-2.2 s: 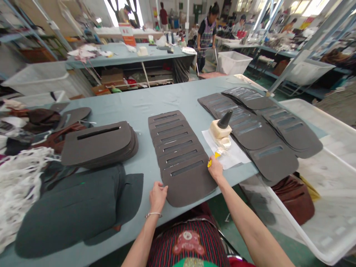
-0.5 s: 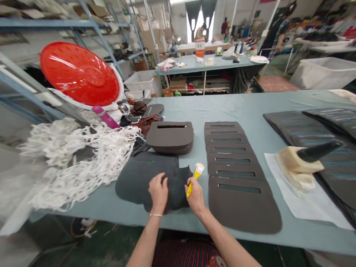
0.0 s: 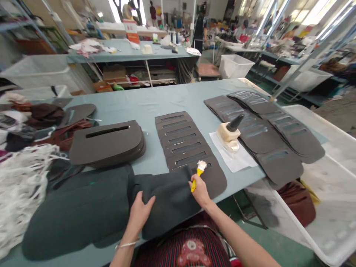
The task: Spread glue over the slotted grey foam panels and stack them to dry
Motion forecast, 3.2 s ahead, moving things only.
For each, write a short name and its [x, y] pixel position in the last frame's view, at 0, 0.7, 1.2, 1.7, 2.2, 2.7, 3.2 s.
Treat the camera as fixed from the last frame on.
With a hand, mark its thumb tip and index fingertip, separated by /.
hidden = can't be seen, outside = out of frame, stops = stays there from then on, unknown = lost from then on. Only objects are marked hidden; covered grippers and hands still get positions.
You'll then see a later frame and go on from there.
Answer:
yellow-handled glue brush: [197, 175] [230, 172] [226, 172] [105, 135] [62, 119] [131, 116] [60, 159]
dark green fabric piece: [166, 199] [201, 196] [201, 192] [197, 185] stops
right hand: [192, 183]/[191, 182] [228, 182]/[223, 176] [219, 175]/[220, 173] [98, 135]/[104, 135] [55, 119]/[60, 122] [130, 114]/[133, 119] [56, 156]/[58, 158]

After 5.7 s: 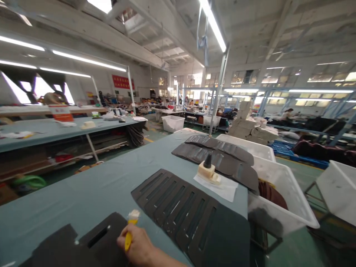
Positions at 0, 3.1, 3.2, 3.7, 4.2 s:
yellow-handled glue brush: [131, 228] hidden hidden [252, 212] [246, 206]
slotted grey foam panel: [97, 245] hidden hidden outside [237, 252]

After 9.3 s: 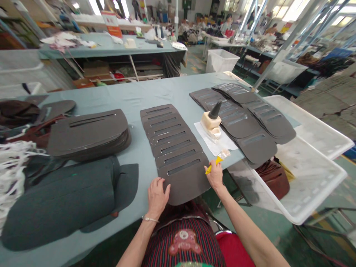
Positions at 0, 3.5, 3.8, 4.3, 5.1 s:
yellow-handled glue brush: [217, 162] [225, 138] [202, 145] [180, 154] [196, 149]
right hand: [206, 168]/[209, 166] [223, 137]/[221, 138] [201, 145]/[200, 146] [181, 153]/[180, 154] [194, 147]/[194, 149]

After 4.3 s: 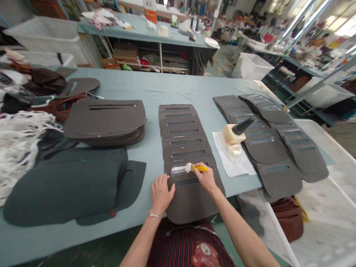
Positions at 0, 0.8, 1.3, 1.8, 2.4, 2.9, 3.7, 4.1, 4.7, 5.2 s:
yellow-handled glue brush: [196, 168] [215, 166] [194, 173] [190, 177] [215, 173] [191, 169] [209, 150] [255, 152] [248, 154] [183, 153]
left hand: [172, 184]/[171, 178] [173, 184]/[171, 178] [173, 185]/[171, 181] [172, 190]/[172, 183] [175, 193]/[174, 185] [173, 181]/[173, 176] [172, 168]/[171, 163] [172, 165]/[168, 162] [163, 164]/[164, 164] [170, 163]/[170, 159]
right hand: [198, 168]/[196, 168] [213, 165]/[211, 165] [193, 174]/[192, 174] [189, 178]/[187, 177] [213, 175]/[210, 174] [194, 170]/[191, 169] [212, 150]/[210, 150] [256, 151]/[252, 152] [248, 153]/[246, 154] [187, 153]/[184, 152]

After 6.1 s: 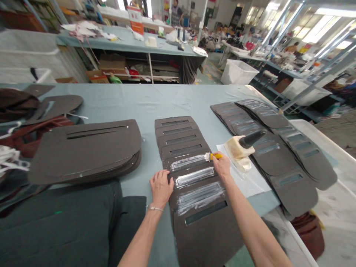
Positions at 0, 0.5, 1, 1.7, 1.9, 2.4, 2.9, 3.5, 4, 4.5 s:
yellow-handled glue brush: [214, 156] [213, 157] [193, 169] [185, 171] [186, 172] [199, 176] [186, 188] [195, 190] [223, 178] [229, 180]
left hand: [171, 179]/[171, 173] [170, 178]/[170, 173] [171, 189]/[175, 183] [170, 190]/[174, 182] [170, 190]/[174, 182] [172, 195]/[173, 187] [178, 202]/[177, 193] [178, 210]/[178, 200] [181, 212]/[179, 201] [182, 211]/[179, 200]
right hand: [212, 155]/[210, 156] [215, 156]/[213, 156] [196, 169]/[193, 168] [186, 170]/[183, 170] [191, 170]/[189, 170] [197, 178]/[195, 178] [194, 186]/[190, 185] [196, 191]/[192, 190] [221, 181]/[218, 181] [233, 180]/[230, 180]

